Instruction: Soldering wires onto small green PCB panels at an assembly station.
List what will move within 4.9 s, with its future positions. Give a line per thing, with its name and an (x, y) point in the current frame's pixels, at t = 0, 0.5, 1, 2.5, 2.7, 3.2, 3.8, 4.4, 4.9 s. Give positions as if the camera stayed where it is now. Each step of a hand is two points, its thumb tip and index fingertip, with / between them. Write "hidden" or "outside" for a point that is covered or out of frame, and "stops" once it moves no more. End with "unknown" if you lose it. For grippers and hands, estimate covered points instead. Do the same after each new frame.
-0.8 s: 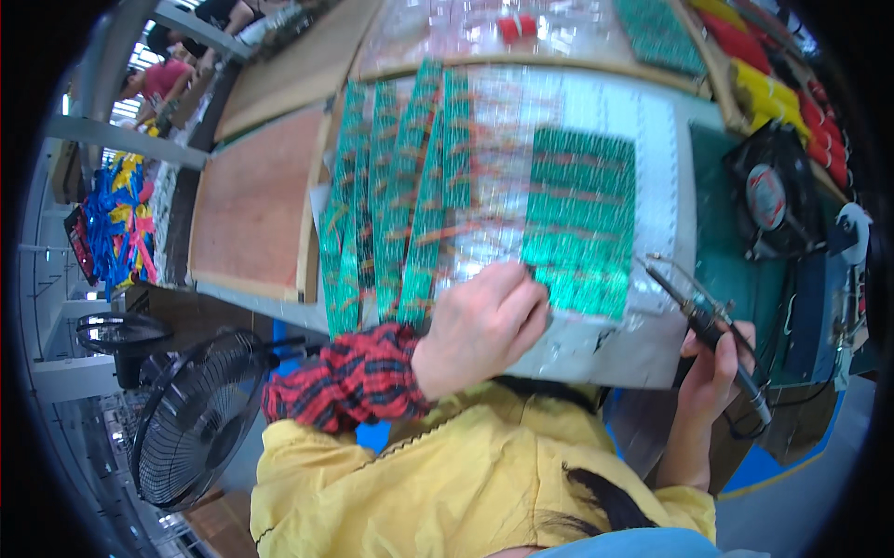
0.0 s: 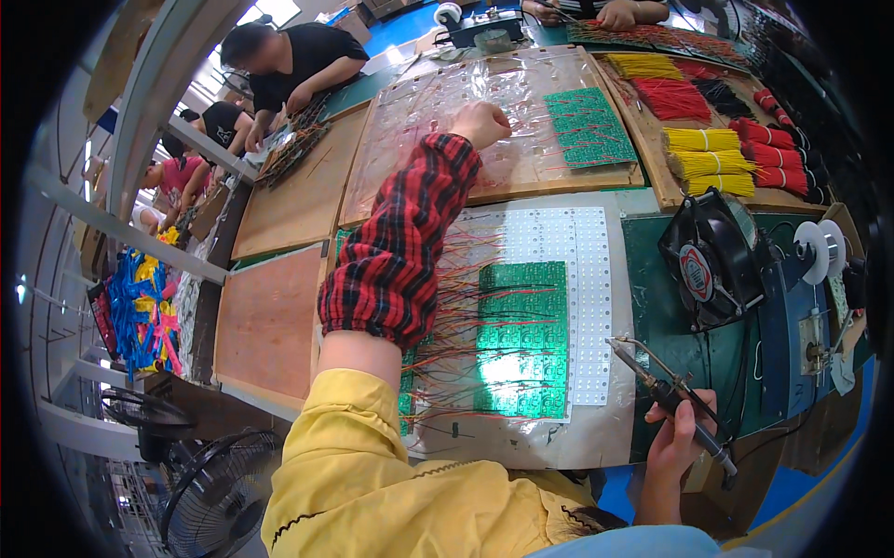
soldering iron with solder feed tube: (670, 398) (670, 403) (645, 426) (619, 436) (614, 436) (616, 434) (628, 433) (664, 405) (658, 407)
thin red wire: (500, 126) (513, 226) (520, 418) (521, 415) (521, 415) (521, 414) (523, 416) (495, 418) (495, 418)
left hand: (507, 134)/(502, 128) (471, 76)/(471, 73) (509, 412)/(508, 408) (516, 413)/(510, 408) (517, 412)/(511, 407) (518, 410)/(512, 405) (518, 410)/(514, 406) (476, 314)/(471, 296) (489, 135)/(474, 125)
right hand: (686, 403)/(682, 394) (688, 409)/(682, 397) (668, 436)/(662, 416) (635, 442)/(640, 429) (632, 443)/(636, 428) (632, 438)/(636, 427) (647, 441)/(647, 424) (683, 413)/(678, 399) (676, 410)/(673, 401)

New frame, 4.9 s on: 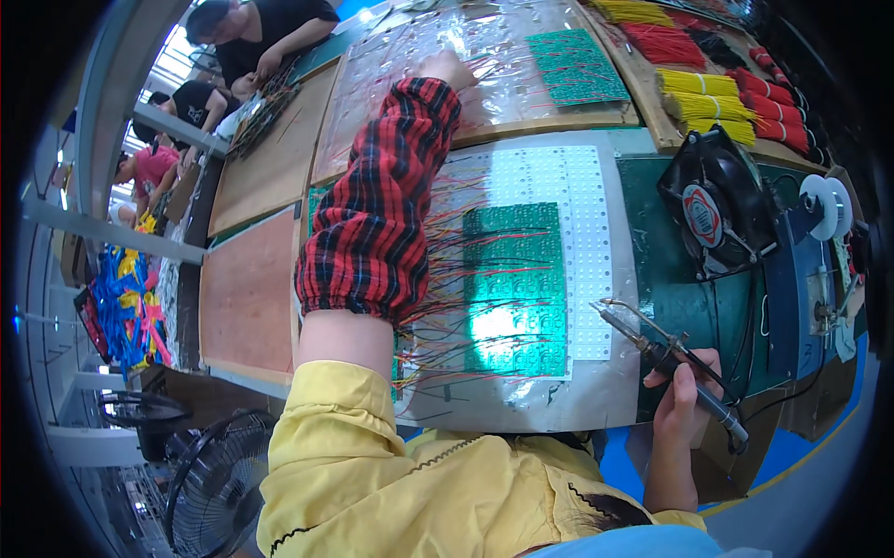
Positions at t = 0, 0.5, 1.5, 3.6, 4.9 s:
soldering iron with solder feed tube: (665, 361) (673, 356) (645, 399) (652, 396) (644, 401)
left hand: (474, 82)/(457, 73) (437, 28)/(439, 20) (527, 364)/(528, 358) unknown
right hand: (685, 365)/(680, 355) (695, 366)/(688, 349) (667, 408)/(668, 391) (675, 406)/(673, 388) (661, 409)/(664, 391)

